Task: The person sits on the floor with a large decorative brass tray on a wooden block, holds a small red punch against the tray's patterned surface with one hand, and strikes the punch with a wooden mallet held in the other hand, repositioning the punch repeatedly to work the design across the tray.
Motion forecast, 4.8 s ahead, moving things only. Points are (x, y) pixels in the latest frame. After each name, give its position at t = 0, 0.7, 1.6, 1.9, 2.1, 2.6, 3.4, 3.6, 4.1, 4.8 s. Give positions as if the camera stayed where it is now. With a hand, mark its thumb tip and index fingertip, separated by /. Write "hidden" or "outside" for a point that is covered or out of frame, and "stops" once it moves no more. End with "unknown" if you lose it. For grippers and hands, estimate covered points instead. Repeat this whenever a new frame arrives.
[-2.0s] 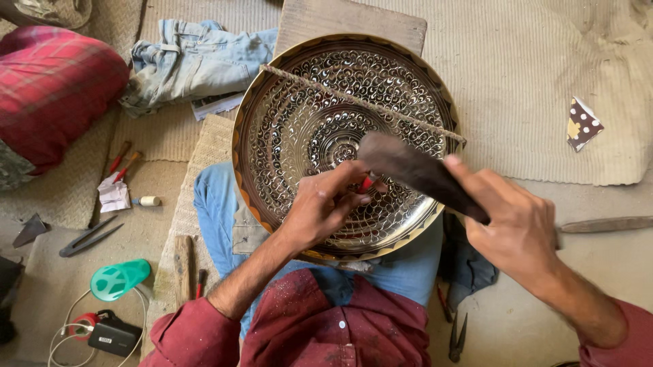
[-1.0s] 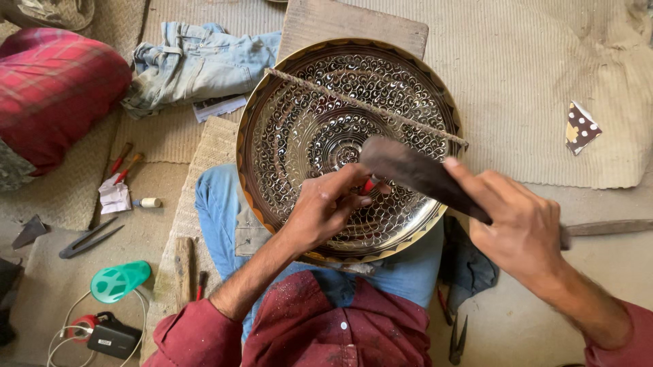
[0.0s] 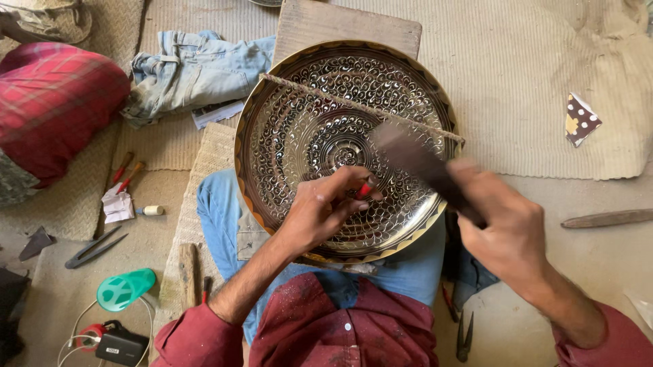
dark wooden mallet: (444, 183) (441, 186) (453, 179) (446, 188) (480, 163) (465, 245) (449, 188) (442, 181) (432, 200) (438, 174)
small red punch: (365, 189) (366, 190) (366, 189) (363, 183) (364, 183) (328, 189) (343, 197) stops
left hand: (363, 199)/(372, 175) (360, 202)/(370, 176) (358, 201)/(372, 174) (360, 194)/(371, 169) (359, 192)/(367, 168) (340, 202)/(329, 176) (342, 207)/(345, 182) stops
right hand: (458, 211)/(450, 163) (457, 220)/(451, 157) (466, 217)/(450, 162) (463, 214)/(456, 155) (467, 210)/(472, 155) (425, 248)/(453, 233) (463, 216)/(482, 160) (452, 222)/(466, 160) (466, 222)/(424, 171) (457, 216)/(455, 137)

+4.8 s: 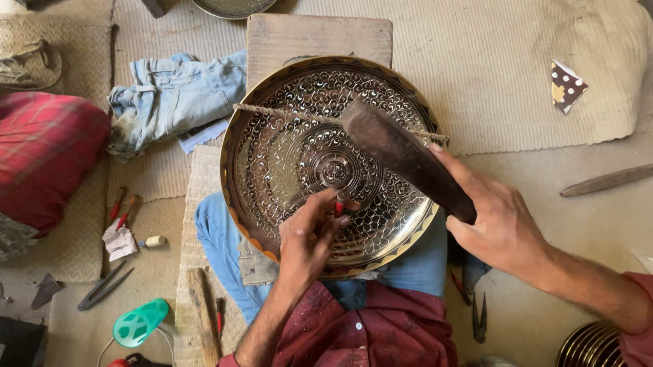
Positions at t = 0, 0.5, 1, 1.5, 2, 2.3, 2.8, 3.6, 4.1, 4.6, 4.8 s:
dark wooden mallet: (426, 173) (428, 192) (419, 179) (424, 171) (428, 198) (415, 180) (426, 198) (412, 175) (413, 180) (431, 197) (429, 175)
small red punch: (339, 207) (337, 206) (322, 208) (330, 213) (330, 214) (331, 210) (332, 214) (324, 210) (316, 219) (332, 220) (334, 219)
left hand: (339, 218)/(339, 195) (341, 215)/(338, 199) (334, 222)/(318, 198) (339, 224)/(328, 202) (337, 223)/(326, 201) (339, 222)/(328, 198) (337, 223)/(329, 204) (333, 221)/(325, 203) (331, 223)/(321, 210) (343, 235)/(328, 204) (343, 236)/(328, 205)
right hand: (452, 211)/(437, 135) (463, 205)/(416, 167) (445, 203)/(425, 147) (439, 210)/(437, 142) (450, 209)/(397, 170) (451, 215)/(414, 147) (457, 205)/(398, 176) (453, 202)/(409, 146) (430, 209)/(410, 147) (457, 219)/(417, 169) (448, 204)/(442, 135)

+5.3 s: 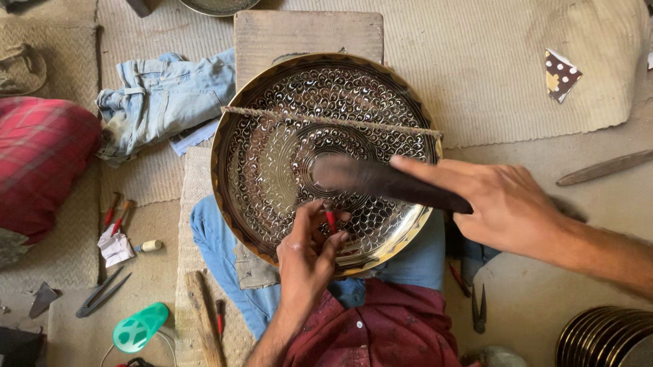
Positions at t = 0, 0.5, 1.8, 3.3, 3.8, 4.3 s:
dark wooden mallet: (423, 190) (423, 190) (433, 191) (416, 178) (434, 196) (430, 196)
right hand: (457, 209)/(388, 154) (455, 214)/(387, 154) (463, 198)/(388, 163) (451, 211)/(402, 142) (453, 205)/(397, 169) (466, 215)/(406, 173)

